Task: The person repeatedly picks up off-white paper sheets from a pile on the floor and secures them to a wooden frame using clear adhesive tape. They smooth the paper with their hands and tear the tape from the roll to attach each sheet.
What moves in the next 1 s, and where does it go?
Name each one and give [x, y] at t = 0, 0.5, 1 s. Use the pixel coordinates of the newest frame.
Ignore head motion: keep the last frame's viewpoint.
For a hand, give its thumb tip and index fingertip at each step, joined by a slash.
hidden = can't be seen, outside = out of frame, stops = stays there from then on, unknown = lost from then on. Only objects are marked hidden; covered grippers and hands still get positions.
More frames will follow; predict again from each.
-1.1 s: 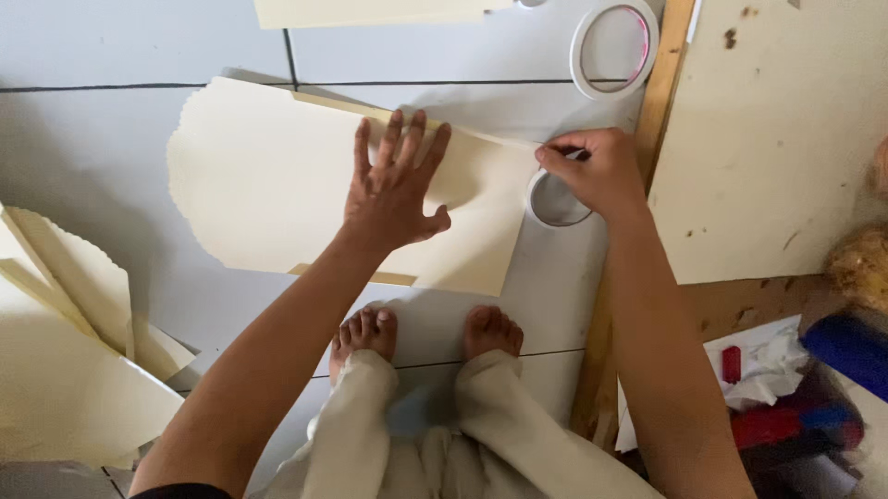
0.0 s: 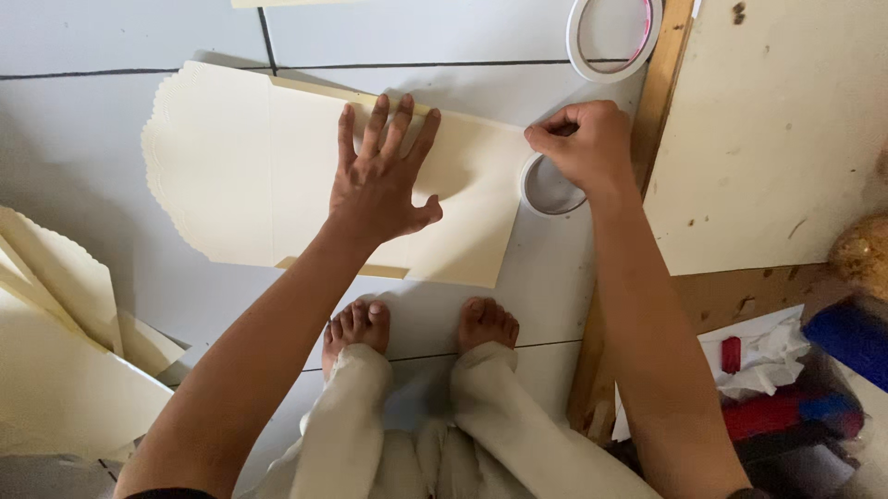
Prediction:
left hand: [429, 204]/[436, 117] [453, 188]/[447, 125] [505, 187]/[522, 139]

